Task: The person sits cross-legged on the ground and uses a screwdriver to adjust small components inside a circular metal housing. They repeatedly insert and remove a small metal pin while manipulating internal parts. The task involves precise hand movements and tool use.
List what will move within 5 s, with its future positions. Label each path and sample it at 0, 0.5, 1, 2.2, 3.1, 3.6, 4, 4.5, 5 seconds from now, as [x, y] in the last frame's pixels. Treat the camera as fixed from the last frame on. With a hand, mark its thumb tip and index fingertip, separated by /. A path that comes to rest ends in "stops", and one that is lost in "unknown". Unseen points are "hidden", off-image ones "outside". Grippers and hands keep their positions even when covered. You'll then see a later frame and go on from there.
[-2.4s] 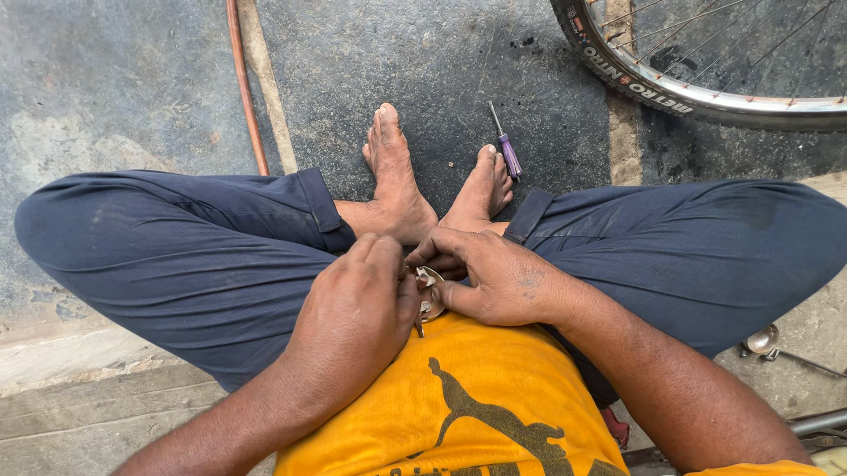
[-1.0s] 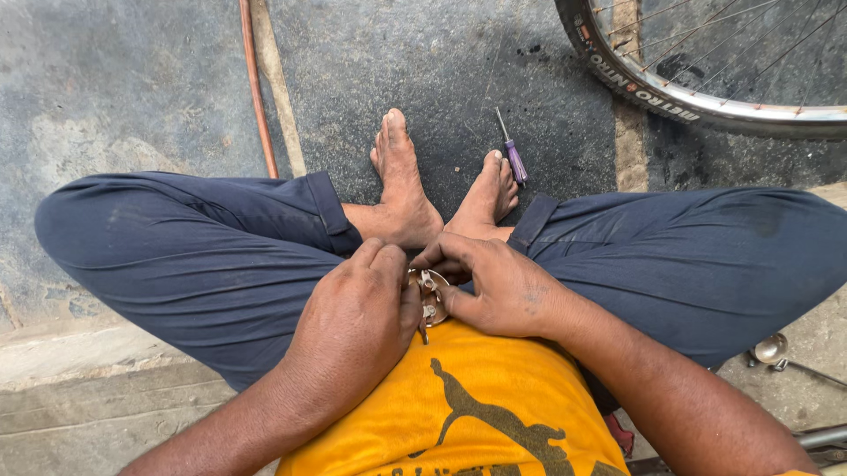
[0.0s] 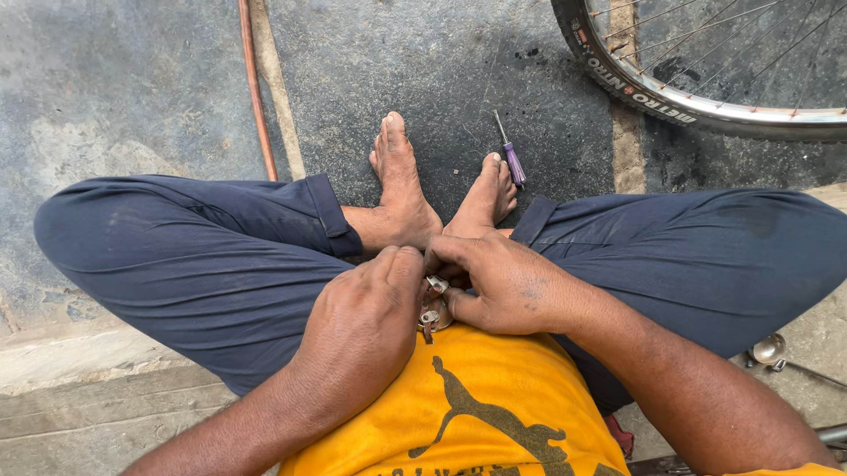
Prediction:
round metal bicycle bell housing: [433, 303] [426, 299] [416, 293] [417, 313] [413, 305] [414, 306] [415, 297] [410, 286] [397, 269]
purple-handled screwdriver: [510, 149] [510, 149] [510, 149] [510, 149] [510, 149] [510, 149] [510, 149] [456, 152] hidden
left hand: [415, 288]/[405, 283] [412, 283]/[394, 280] [396, 282]/[377, 280] [392, 302]/[369, 307] [383, 286]/[368, 286] [387, 294]/[368, 297] [387, 282]/[369, 275] [391, 269]/[378, 269] [383, 253]/[383, 236]
right hand: [453, 299]/[433, 269] [444, 296]/[423, 264] [435, 307]/[416, 253] [435, 338]/[420, 271] [436, 327]/[423, 270] [439, 321]/[424, 270] [431, 303]/[412, 256] [462, 159]/[452, 147] [490, 141]/[487, 131]

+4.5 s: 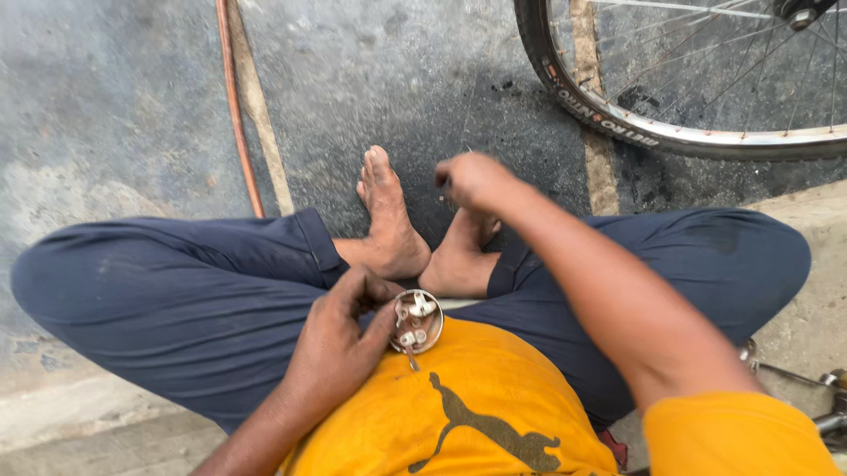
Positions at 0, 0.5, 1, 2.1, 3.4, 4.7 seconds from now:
round metal bicycle bell housing: [414, 321] [400, 305] [382, 273] [613, 247] [657, 286] [619, 281]
purple-handled screwdriver: [445, 188] hidden hidden hidden [701, 355] [681, 342]
left hand: [395, 307]/[382, 307] [385, 290]/[384, 274] [374, 251]/[383, 231] [619, 234]/[623, 223] [651, 310]/[668, 260] [616, 294]/[652, 261]
right hand: [450, 193]/[440, 182] [475, 174]/[471, 164] [467, 146]/[486, 128] [643, 335]/[658, 336] [657, 365]/[666, 344] [644, 348]/[643, 325]

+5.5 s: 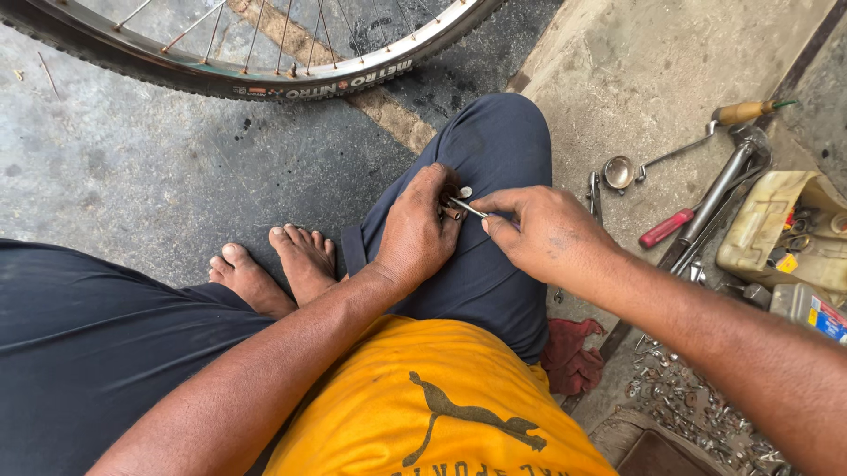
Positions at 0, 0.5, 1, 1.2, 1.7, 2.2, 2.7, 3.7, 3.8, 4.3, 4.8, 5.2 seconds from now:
round metal bicycle bell housing: [450, 206] [451, 201] [450, 190] [452, 189] [447, 188] [450, 187] [448, 189] [449, 192] [448, 192] [451, 191] [454, 197] [451, 202]
purple-handled screwdriver: [482, 216] [482, 202] [483, 189] [490, 203] [488, 200] [486, 197] [483, 195] [486, 196] [489, 207] [486, 194] [505, 227] [488, 220]
right hand: [484, 221]/[478, 204] [494, 230]/[474, 195] [500, 219]/[472, 191] [489, 215]/[469, 182] [491, 205]/[482, 186] [487, 207]/[475, 182] [499, 219]/[464, 189] [501, 218]/[467, 192] [481, 216]/[461, 186] [504, 220]/[467, 190] [486, 216]/[471, 198] [487, 227]/[467, 204]

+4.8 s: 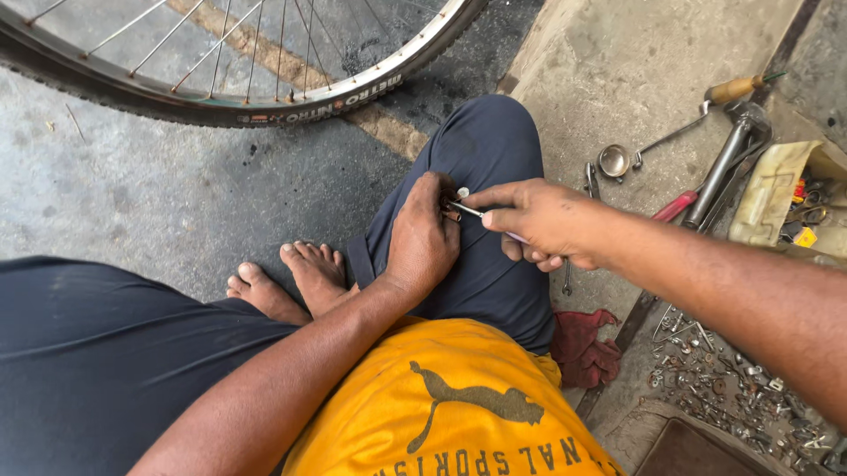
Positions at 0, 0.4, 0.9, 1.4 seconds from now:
round metal bicycle bell housing: [450, 205] [448, 210] [447, 215] [430, 214]
purple-handled screwdriver: [503, 230] [485, 224] [483, 226] [493, 208]
right hand: [482, 221]/[468, 205] [484, 232]/[464, 211] [477, 233]/[454, 211] [500, 230]/[484, 200]

